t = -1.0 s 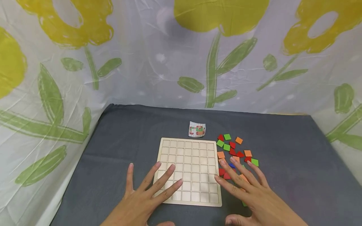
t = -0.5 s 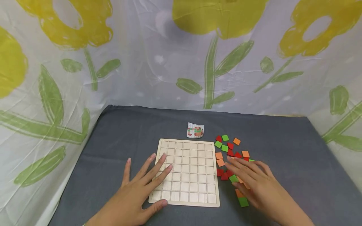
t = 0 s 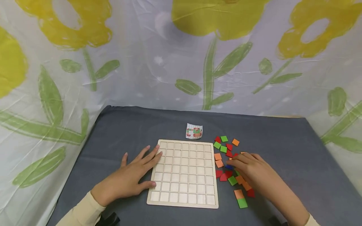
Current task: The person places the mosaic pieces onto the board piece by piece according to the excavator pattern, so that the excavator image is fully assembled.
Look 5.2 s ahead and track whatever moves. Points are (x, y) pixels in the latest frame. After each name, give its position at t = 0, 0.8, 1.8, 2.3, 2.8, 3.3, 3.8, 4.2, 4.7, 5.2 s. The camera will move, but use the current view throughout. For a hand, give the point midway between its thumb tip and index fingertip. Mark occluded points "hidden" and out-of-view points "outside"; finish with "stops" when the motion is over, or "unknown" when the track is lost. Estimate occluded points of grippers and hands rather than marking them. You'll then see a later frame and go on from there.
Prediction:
blue semicircle tile: (229, 167) hidden hidden hidden hidden (218, 163) (210, 161) stops
right hand: (227, 168) (224, 169) (224, 169) (224, 168) (223, 169) (214, 163) (206, 162) (206, 163) (206, 163) (214, 160)

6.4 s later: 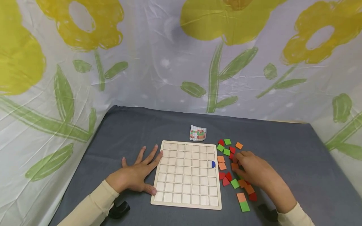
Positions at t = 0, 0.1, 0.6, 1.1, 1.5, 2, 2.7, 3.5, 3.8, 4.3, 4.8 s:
orange square tile: (235, 166) (234, 166) (232, 167) (222, 167) (214, 172) stops
right hand: (228, 167) (228, 166) (227, 168) (217, 167) (209, 172) (208, 170) (217, 159) (222, 154) (222, 153) (221, 155) (223, 159)

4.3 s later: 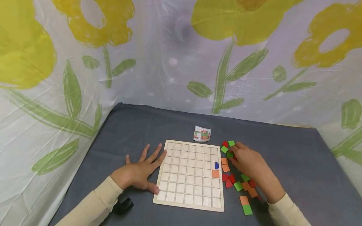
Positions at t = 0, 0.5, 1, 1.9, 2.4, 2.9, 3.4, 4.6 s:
green square tile: (230, 154) (231, 160) (219, 161) (208, 164) stops
right hand: (225, 157) (227, 161) (215, 161) (204, 164) (203, 164) (206, 163) (238, 164) (247, 172)

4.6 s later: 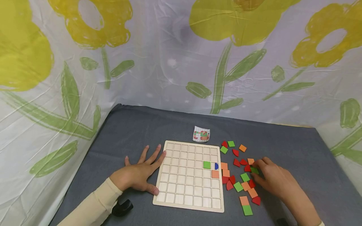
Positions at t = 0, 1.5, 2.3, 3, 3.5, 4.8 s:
green square tile: (255, 170) (216, 173) (207, 172) stops
right hand: (247, 172) (210, 171) (202, 171) (202, 172) (206, 168) (220, 153)

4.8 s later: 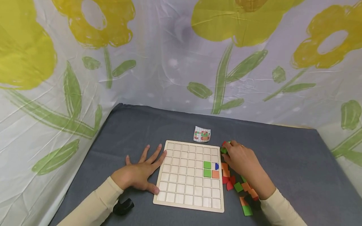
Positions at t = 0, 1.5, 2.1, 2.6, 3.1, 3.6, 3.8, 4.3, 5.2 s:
green square tile: (224, 151) (218, 158) (200, 169) (198, 171) stops
green square tile: (232, 144) (232, 144) (232, 144) (232, 144) (232, 144) (232, 144) (232, 145) (231, 146) (227, 150)
right hand: (220, 153) (215, 157) (197, 167) (195, 170) (208, 158) (227, 145) (226, 146) (225, 147) (220, 150)

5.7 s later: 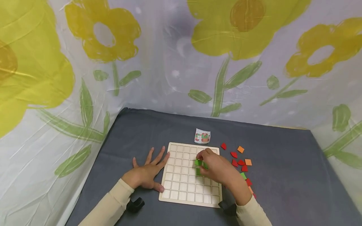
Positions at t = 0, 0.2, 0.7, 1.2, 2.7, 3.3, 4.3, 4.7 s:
green square tile: (198, 163) (195, 166) (192, 170) stops
green square tile: (243, 176) (243, 176) (243, 176) (243, 176) (241, 176) (239, 173) (197, 160) (194, 162)
right hand: (195, 163) (192, 166) (189, 170) (189, 171) (235, 176) (233, 173) (193, 160) (189, 162)

